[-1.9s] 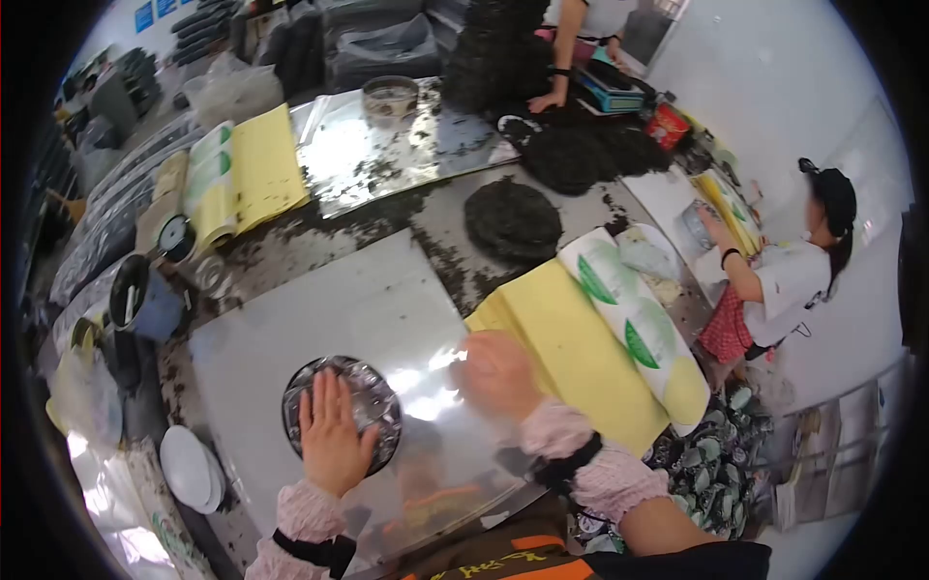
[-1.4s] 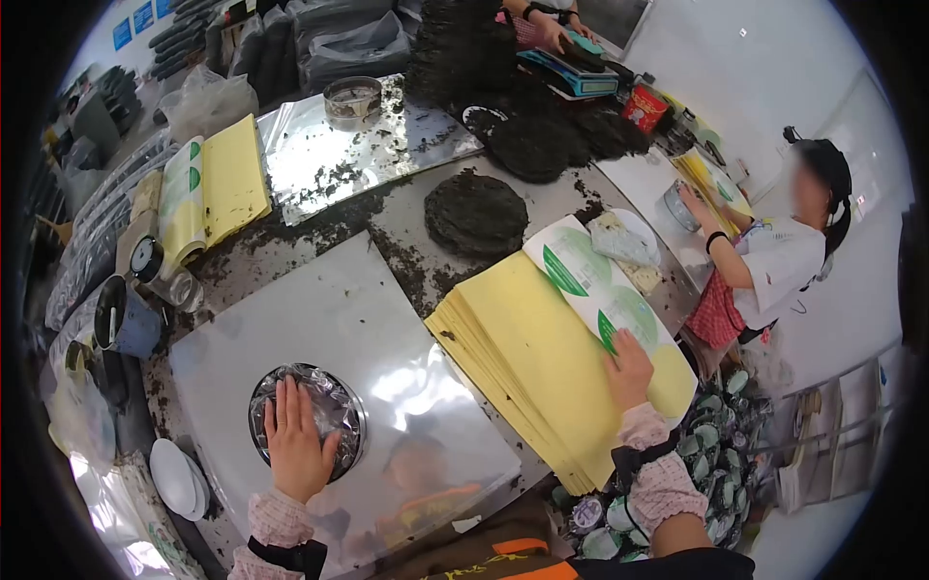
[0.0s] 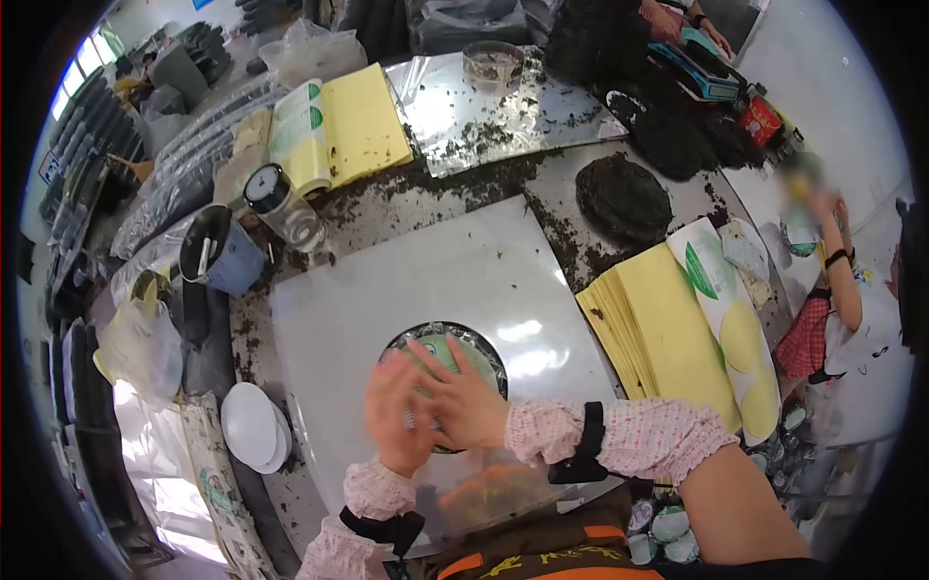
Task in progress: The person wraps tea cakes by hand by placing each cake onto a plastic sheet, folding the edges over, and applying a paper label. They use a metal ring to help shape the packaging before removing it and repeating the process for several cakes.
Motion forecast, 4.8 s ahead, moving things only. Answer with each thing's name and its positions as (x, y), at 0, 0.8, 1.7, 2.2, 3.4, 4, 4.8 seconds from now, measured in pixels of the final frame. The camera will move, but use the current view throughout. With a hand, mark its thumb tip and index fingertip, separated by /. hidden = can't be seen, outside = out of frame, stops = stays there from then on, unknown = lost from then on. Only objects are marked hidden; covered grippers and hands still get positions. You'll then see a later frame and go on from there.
metal ring mold: (443, 386) (470, 426) (456, 456) (463, 447) (440, 374) stops
round green paper label: (443, 377) (450, 398) hidden hidden hidden hidden hidden
clear plastic sheet: (436, 355) (436, 355) (440, 379) (424, 369) (441, 367) stops
white paper disc: (248, 423) (248, 423) (248, 423) (248, 423) (247, 416) (246, 416) (412, 366)
dark round tea cake: hidden hidden hidden hidden (669, 144) (656, 153) (564, 225)
left hand: (417, 398)/(402, 360) (377, 418)/(363, 392) (367, 532)/(358, 526) (382, 526)/(369, 519) (263, 442)/(262, 442) (258, 440)/(257, 441) (425, 418)/(425, 407)
right hand: (421, 428)/(399, 377) (525, 390)/(513, 364) (503, 503)/(514, 482) (513, 492)/(520, 475) (576, 432)/(571, 406) (685, 177)/(696, 170) (618, 239)/(625, 217)

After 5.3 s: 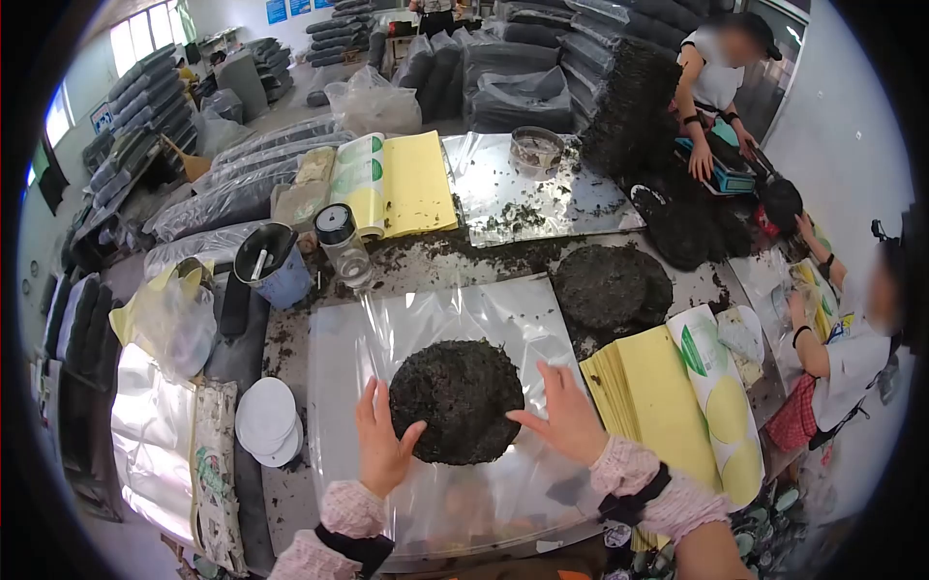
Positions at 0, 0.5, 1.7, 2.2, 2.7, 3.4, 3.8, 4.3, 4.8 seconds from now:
clear plastic sheet: (450, 406) (450, 406) (450, 406) (450, 406) (450, 406) (457, 413) (458, 395) (465, 384) (456, 383)
dark round tea cake: (605, 286) (605, 286) (598, 277) (453, 404) (455, 403) stops
left hand: (431, 430)/(384, 377) (440, 446)/(434, 369) (451, 442)/(456, 373) (416, 401)/(403, 370) (461, 410)/(477, 377) (324, 431)/(324, 430) (464, 439)/(443, 404) (455, 426)/(449, 407) (438, 402)/(403, 354)
right hand: (508, 416)/(532, 366) (474, 419)/(459, 363) (599, 309)/(592, 284) (446, 449)/(440, 388) (436, 448)/(433, 397) (588, 385)/(598, 347) (556, 421)/(568, 387) (602, 391)/(616, 360) (463, 405)/(458, 380)

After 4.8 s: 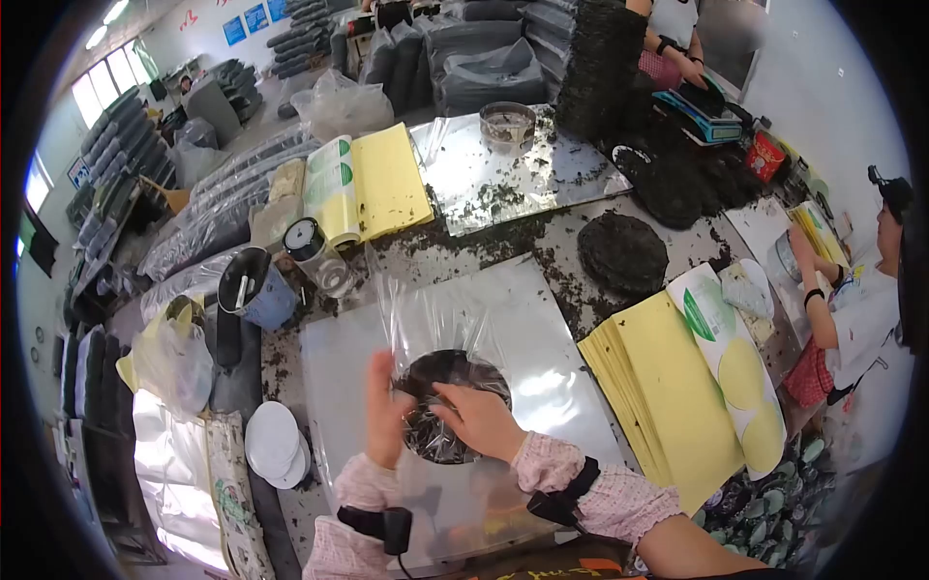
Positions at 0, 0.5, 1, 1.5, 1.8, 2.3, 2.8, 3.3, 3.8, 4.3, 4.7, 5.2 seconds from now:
metal ring mold: (453, 407) (453, 407) (453, 407) (453, 407) (453, 407) (453, 407) (453, 407) (453, 407) (458, 444) (484, 464) (463, 449) (450, 481)
round green paper label: (708, 310) (708, 310) (708, 310) (708, 310) (708, 303) (732, 225) (448, 411) (454, 399) (448, 416) (375, 445) hidden hidden
label backing sheet: (733, 367) (733, 367) (733, 367) (733, 367) (733, 367) (721, 333) (730, 368) stops
clear plastic sheet: (447, 384) (450, 394) (456, 400) (457, 407) (457, 407) (457, 407) (455, 406) (455, 403) (449, 414) (375, 440) hidden hidden
clear plastic sheet: hidden hidden (448, 399) (448, 399) (448, 399) (448, 399) (448, 399) (448, 399) (448, 399) (448, 399) (448, 399) (450, 420)
dark round tea cake: (453, 406) (455, 402) (456, 405) (457, 407) (457, 407) (457, 407) (455, 406) (455, 403) (449, 414) (375, 440) hidden hidden
left hand: (427, 409)/(387, 363) (460, 406)/(427, 376) (476, 432)/(457, 381) (491, 431)/(463, 381) (493, 432)/(466, 384) (493, 433)/(466, 381) (483, 442)/(484, 407) (426, 387)/(431, 366) (497, 445)/(488, 409) (343, 458)/(330, 434) (379, 553)/(372, 547) (377, 552)/(369, 543)
right hand: (454, 407)/(445, 383) (460, 400)/(447, 354) (462, 411)/(466, 405) (642, 335)/(643, 318) (692, 335)/(695, 318) (712, 289)/(714, 269) (458, 445)/(467, 388) (436, 434)/(428, 386) (472, 406)/(462, 397) (525, 426)/(515, 407) (503, 467)/(505, 440) (491, 529)/(500, 511)

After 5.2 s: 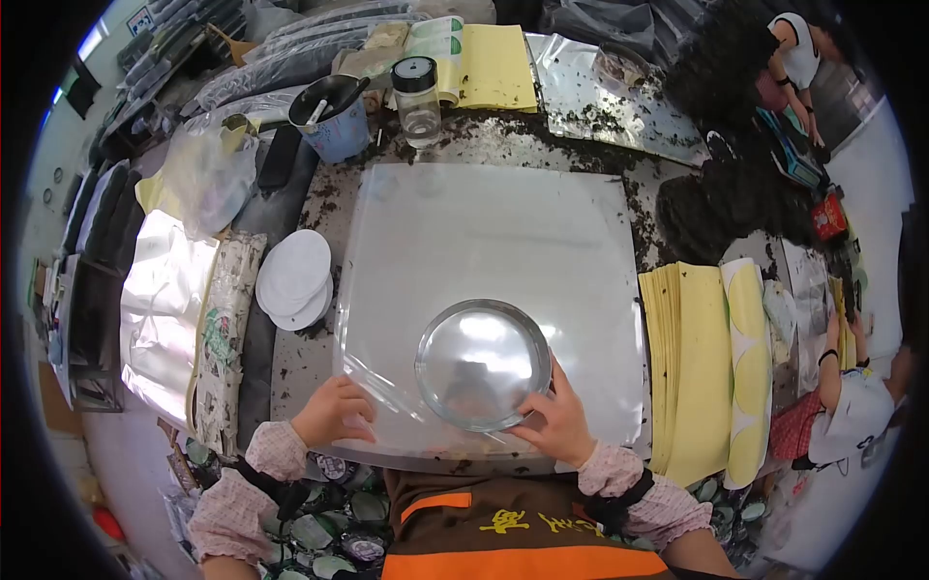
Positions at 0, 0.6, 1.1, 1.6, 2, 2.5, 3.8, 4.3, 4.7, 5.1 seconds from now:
metal ring mold: (483, 365) (504, 306) (504, 298) stops
white paper disc: (293, 273) (293, 273) (293, 268) (293, 270) (294, 268) (504, 293) hidden hidden hidden hidden
dark round tea cake: (734, 196) (734, 196) (734, 196) (734, 196) (731, 188) (558, 245) (503, 291) (502, 299) (506, 296) hidden
dark round tea cake: hidden hidden hidden hidden hidden (729, 196) (729, 196) (729, 196) (727, 197) (526, 269)
left hand: (370, 429)/(366, 416) (382, 425)/(384, 422) (304, 294)/(301, 287) (297, 295)/(294, 299) (294, 297)/(293, 292) (477, 320)/(468, 277) (506, 322)/(514, 266) (525, 334)/(526, 277) (526, 329)/(527, 273) (445, 238)/(453, 215)
right hand: (509, 432)/(527, 413) (515, 387)/(525, 360) (601, 422)/(599, 403) (745, 232)/(746, 236) (752, 223)/(757, 221) (614, 286)/(615, 270) (524, 374)/(523, 314) (606, 220)/(604, 229) (743, 225)/(741, 203) (575, 328)/(555, 303)

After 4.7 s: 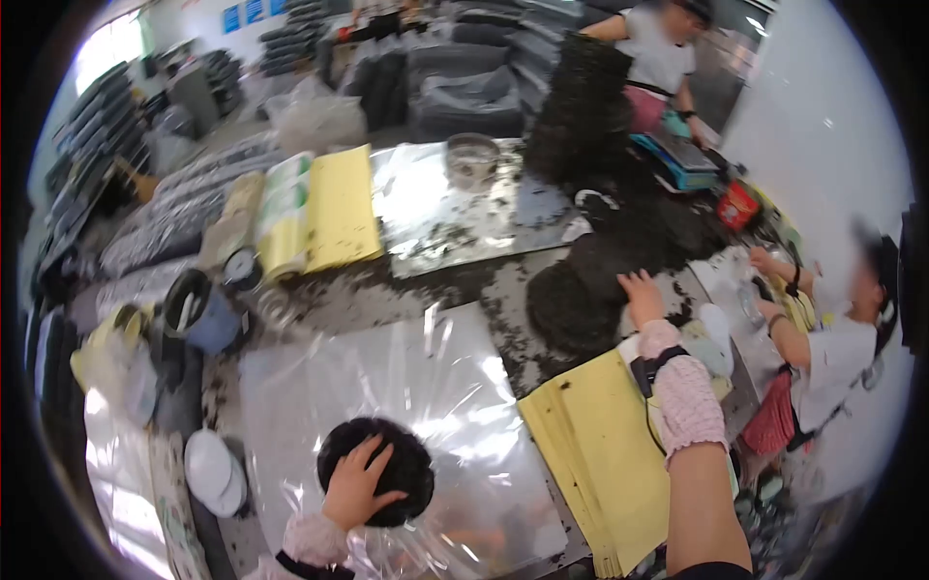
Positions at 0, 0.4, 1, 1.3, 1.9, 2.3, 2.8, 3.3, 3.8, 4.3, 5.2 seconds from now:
round green paper label: hidden hidden hidden hidden hidden hidden hidden hidden hidden (720, 494) (523, 466)
clear plastic sheet: (385, 464) (385, 464) (385, 464) (385, 464) (378, 466) (383, 462) (372, 446) (375, 470) (383, 471) (375, 468) (375, 468)
dark round tea cake: (608, 264) (374, 458) (382, 468) (378, 469) (376, 473) (376, 473) (377, 473) (380, 470) (382, 471) (375, 468) (375, 468)
left hand: (404, 495)/(389, 447) (296, 447)/(302, 416) (340, 469)/(342, 441) (380, 479)/(397, 443) (269, 481)/(262, 476) (361, 532)/(340, 492) (363, 485)/(322, 431) (372, 486)/(352, 455) (396, 488)/(376, 450) (393, 492)/(379, 455) (398, 495)/(380, 452)
right hand: (633, 288)/(626, 266) (431, 502)/(399, 492) (354, 513)/(342, 457) (365, 511)/(364, 465) (487, 471)/(493, 445) (436, 519)/(440, 456) (388, 489)/(369, 469) (365, 483)/(354, 468) (515, 434)/(523, 424) (625, 499)/(638, 483) (514, 493)/(537, 453)

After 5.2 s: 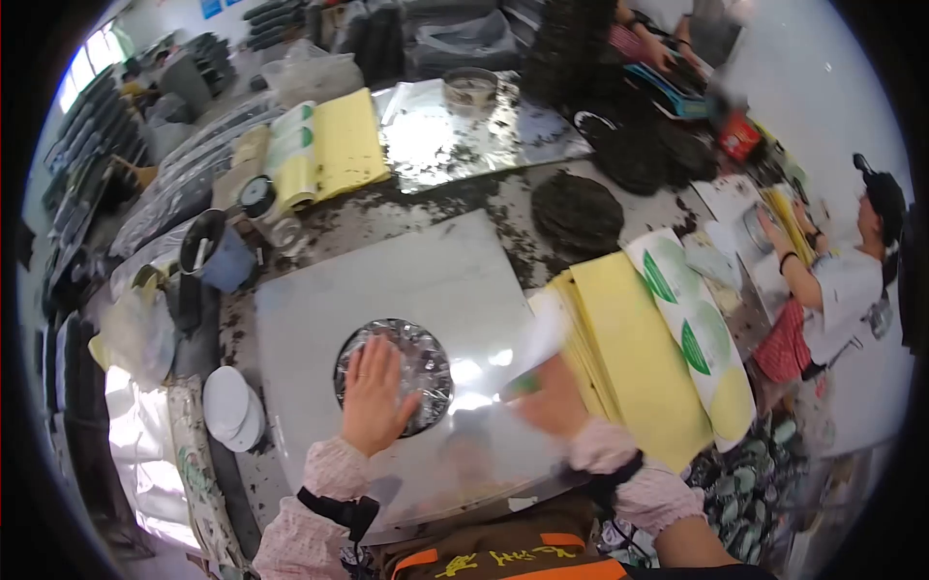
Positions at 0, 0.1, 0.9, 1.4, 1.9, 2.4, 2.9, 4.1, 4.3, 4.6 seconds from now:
metal ring mold: (393, 378) (393, 378) (393, 378) (392, 413) (432, 419) (427, 422) (415, 435) (397, 368) stops
round green paper label: (537, 345) (408, 367) (377, 371) (373, 378) (304, 531) hidden hidden hidden hidden hidden
clear plastic sheet: (393, 378) (393, 378) (387, 373) (372, 374) (307, 527) hidden hidden hidden hidden hidden
dark round tea cake: (393, 378) (393, 378) (387, 373) (372, 374) (307, 527) hidden hidden hidden hidden hidden
left hand: (413, 397)/(394, 351) (414, 397)/(400, 356) (370, 364)/(369, 331) (407, 432)/(407, 410) (262, 498)/(267, 486) (326, 516)/(318, 508) (326, 522)/(317, 513) (239, 417)/(234, 412) stops
right hand: (530, 387)/(551, 342) (432, 423)/(430, 355) (373, 381)/(372, 351) (417, 386)/(398, 369) (468, 396)/(465, 374) (456, 478)/(464, 453) (448, 496)/(462, 474) (551, 447)/(542, 439) (611, 223)/(627, 211) (595, 207)/(619, 193)

